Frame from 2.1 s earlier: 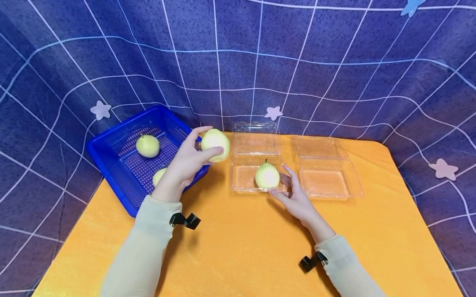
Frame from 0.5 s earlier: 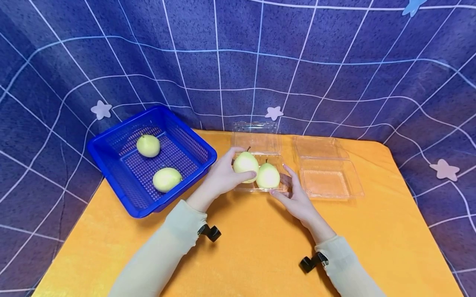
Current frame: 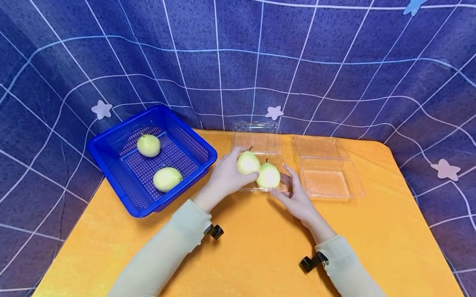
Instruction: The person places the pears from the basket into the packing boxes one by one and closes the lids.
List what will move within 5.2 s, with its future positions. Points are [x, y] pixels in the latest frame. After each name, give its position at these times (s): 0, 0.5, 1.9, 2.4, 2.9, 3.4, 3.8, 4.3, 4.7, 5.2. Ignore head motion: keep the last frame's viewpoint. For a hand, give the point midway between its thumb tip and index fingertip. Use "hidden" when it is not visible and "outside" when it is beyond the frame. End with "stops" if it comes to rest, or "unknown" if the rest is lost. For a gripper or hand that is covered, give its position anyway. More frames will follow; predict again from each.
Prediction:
left hand: [248, 161] [249, 165] [248, 170] [246, 170] stops

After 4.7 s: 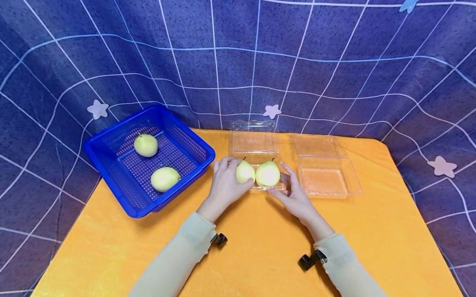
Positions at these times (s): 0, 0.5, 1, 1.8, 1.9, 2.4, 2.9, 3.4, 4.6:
left hand: [242, 171] [242, 170] [236, 164] [229, 150] [228, 149] stops
right hand: [271, 177] [270, 177] [270, 177] [279, 154] [280, 152] [283, 147] stops

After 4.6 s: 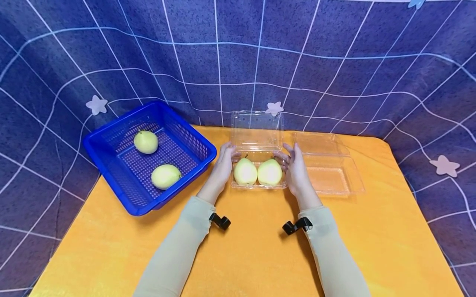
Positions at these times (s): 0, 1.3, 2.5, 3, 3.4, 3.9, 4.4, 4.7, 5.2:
clear plastic clamshell box: [257, 161] [258, 161] [258, 164] [259, 168] stops
left hand: [228, 144] [227, 140] [227, 144] [225, 151] [226, 158] [226, 163] [226, 167] stops
right hand: [284, 144] [286, 142] [288, 144] [287, 149] [287, 158] [287, 165] [281, 176] [277, 175] [277, 175]

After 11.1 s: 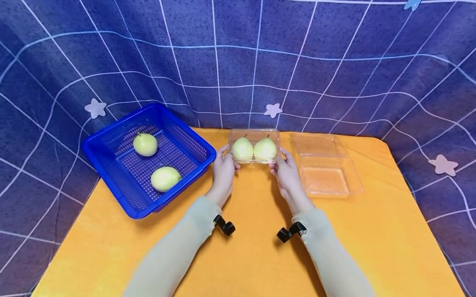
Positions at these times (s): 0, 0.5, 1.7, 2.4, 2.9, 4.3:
left hand: [224, 149] [225, 143] [226, 144] [226, 146] [226, 154] [186, 154]
right hand: [273, 152] [273, 146] [272, 146] [273, 147] [273, 154] [315, 169]

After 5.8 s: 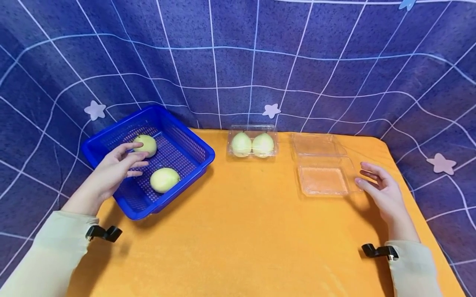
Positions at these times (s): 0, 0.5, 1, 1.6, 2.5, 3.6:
clear plastic clamshell box: [323, 165] [323, 165] [323, 165] [310, 164] [302, 164] [302, 164]
left hand: [138, 149] [140, 152] [141, 154] [150, 157] [160, 166] [166, 174]
right hand: [355, 172] [352, 177] [347, 179] [333, 178] [324, 178] [323, 179]

